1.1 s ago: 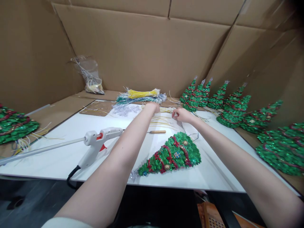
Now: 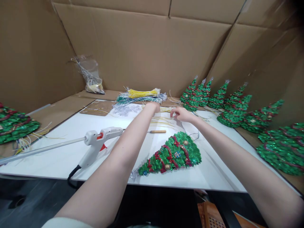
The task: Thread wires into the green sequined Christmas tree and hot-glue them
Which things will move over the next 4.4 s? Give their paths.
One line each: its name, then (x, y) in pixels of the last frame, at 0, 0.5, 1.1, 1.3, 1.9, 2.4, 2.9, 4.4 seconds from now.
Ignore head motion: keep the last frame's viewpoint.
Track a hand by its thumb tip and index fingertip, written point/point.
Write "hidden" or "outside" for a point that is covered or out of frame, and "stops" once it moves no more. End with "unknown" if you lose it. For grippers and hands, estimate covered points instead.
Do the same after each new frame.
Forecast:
green sequined Christmas tree: (174, 155) (174, 155) (174, 155) (174, 155) (174, 155) (174, 155) (173, 144) (173, 143)
yellow and white wire pair: hidden hidden hidden hidden (171, 111) (170, 96) (163, 89) (174, 91)
left hand: (159, 113)/(158, 110) (159, 113)/(158, 110) (159, 112)/(158, 110) (160, 112)/(159, 109) (171, 117)/(170, 113) (170, 98)/(167, 96) (159, 74)/(158, 80) (174, 89)/(171, 90)
right hand: (176, 117)/(171, 117) (171, 119)/(172, 118) (166, 123)/(169, 118) (166, 119)/(171, 118) (182, 112)/(177, 114) (183, 152)/(177, 133) (181, 141)/(179, 128) (172, 97)/(173, 99)

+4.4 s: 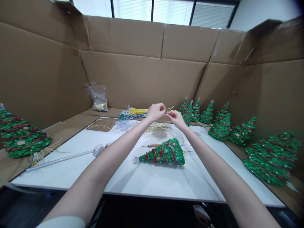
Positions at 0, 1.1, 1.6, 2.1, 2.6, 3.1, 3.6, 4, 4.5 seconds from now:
yellow and white wire pair: (167, 110) (161, 96) (164, 96) (161, 124) (155, 139) (154, 145) (158, 145) (156, 144) (161, 140)
left hand: (167, 109)/(165, 109) (157, 68)/(161, 71) (166, 68)/(168, 74) (158, 124)/(159, 121) (148, 140)/(151, 140) (146, 141)/(152, 146) (142, 149)/(145, 152) (149, 146)/(147, 155) (155, 142)/(157, 146)
right hand: (166, 115)/(167, 117) (162, 116)/(164, 119) (166, 111)/(165, 117) (167, 127)/(171, 139) (164, 142)/(173, 152) (157, 143)/(167, 153) (175, 142)/(185, 150) (164, 142)/(174, 149) (167, 141)/(173, 148)

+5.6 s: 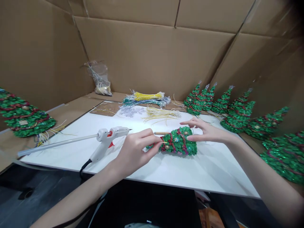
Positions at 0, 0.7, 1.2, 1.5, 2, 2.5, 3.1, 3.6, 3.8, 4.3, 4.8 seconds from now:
green sequined Christmas tree: (176, 142) (180, 152) (181, 154) (180, 154) (182, 155) (177, 150) stops
yellow and white wire pair: (163, 142) (150, 150) (151, 151) (151, 152) (166, 158) hidden hidden hidden (161, 146) stops
left hand: (160, 142)/(162, 145) (152, 150)/(154, 154) (152, 152)/(154, 156) (152, 152)/(154, 157) (161, 158)/(164, 162) (161, 150)/(163, 153) (160, 150)/(161, 153) (163, 146)/(164, 149) stops
right hand: (187, 138)/(180, 126) (196, 163)/(187, 135) (197, 167)/(194, 143) (198, 171)/(195, 143) (199, 154)/(198, 152) (192, 155)/(180, 151) (202, 133)/(190, 129) (189, 146)/(176, 133) (188, 146)/(176, 135) (188, 147)/(176, 139) (189, 147)/(176, 139)

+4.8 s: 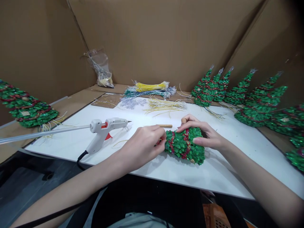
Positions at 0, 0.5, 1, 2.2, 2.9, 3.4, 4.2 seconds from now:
yellow and white wire pair: (158, 140) (157, 142) (159, 142) (165, 143) (161, 143) (166, 142) (165, 142)
left hand: (162, 140)/(163, 144) (162, 143)/(163, 143) (157, 141)/(159, 144) (156, 143)/(161, 145) (147, 144)/(154, 144) (157, 141)/(162, 144) (152, 141)/(159, 144)

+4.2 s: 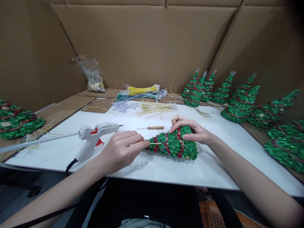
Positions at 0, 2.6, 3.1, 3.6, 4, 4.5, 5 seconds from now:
left hand: (143, 144)/(149, 146) (147, 144)/(152, 145) (150, 144)/(154, 145) (147, 142)/(154, 145) (157, 147)/(160, 144) (146, 145)/(147, 147) (152, 143)/(154, 147)
right hand: (182, 139)/(171, 134) (187, 146)/(190, 149) (187, 146)/(192, 149) (190, 146)/(195, 150) (196, 147)/(204, 150) (196, 148)/(204, 150) (197, 152)/(196, 154)

